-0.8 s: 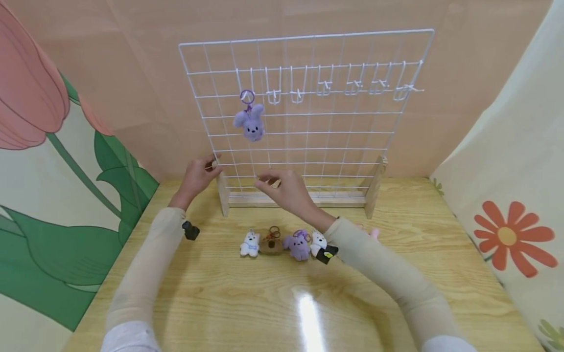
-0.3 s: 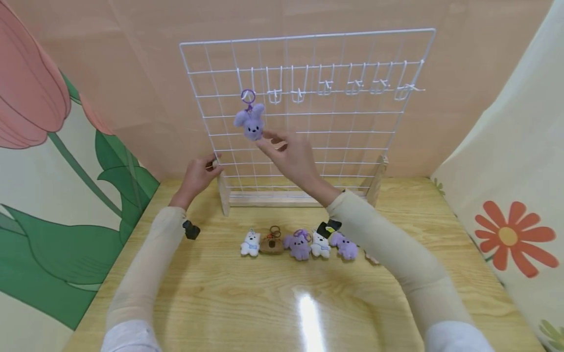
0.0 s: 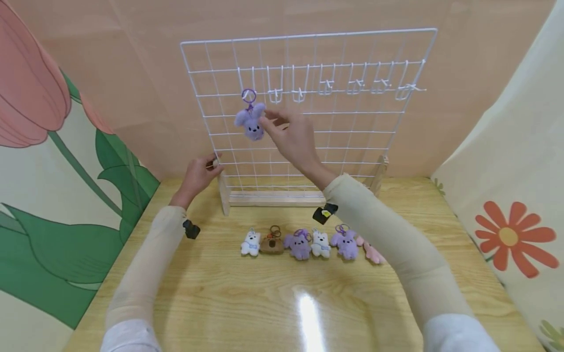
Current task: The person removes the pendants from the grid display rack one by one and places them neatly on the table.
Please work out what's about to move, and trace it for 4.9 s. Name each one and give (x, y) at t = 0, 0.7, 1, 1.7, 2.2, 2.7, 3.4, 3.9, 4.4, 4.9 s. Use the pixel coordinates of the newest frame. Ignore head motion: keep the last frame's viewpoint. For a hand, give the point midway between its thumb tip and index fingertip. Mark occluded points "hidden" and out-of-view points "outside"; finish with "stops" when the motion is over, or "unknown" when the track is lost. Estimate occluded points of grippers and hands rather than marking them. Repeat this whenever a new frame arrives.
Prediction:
purple plush bunny keychain: (253, 123) (250, 123) (248, 125) (250, 125) (250, 125) (247, 128) (245, 138) (242, 158) (241, 180) (237, 203)
right hand: (271, 116) (265, 101) (262, 100) (261, 97) (261, 99) (261, 104) (257, 113) (253, 134) (251, 160) (246, 188)

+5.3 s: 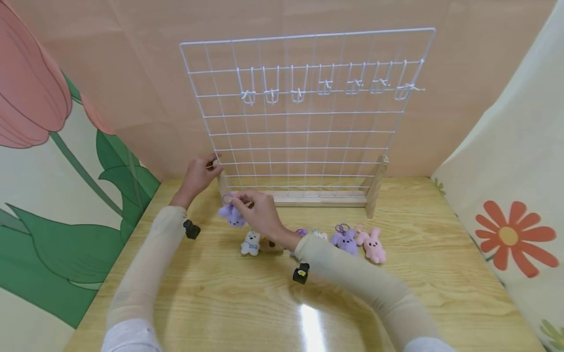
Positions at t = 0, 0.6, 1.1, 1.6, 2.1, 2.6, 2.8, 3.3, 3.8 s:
purple plush bunny keychain: (233, 214) (226, 231) (221, 250) (224, 247) (228, 244) stops
right hand: (242, 201) (234, 217) (229, 236) (234, 230) (239, 223) (245, 223) (246, 225) (249, 223) (261, 208)

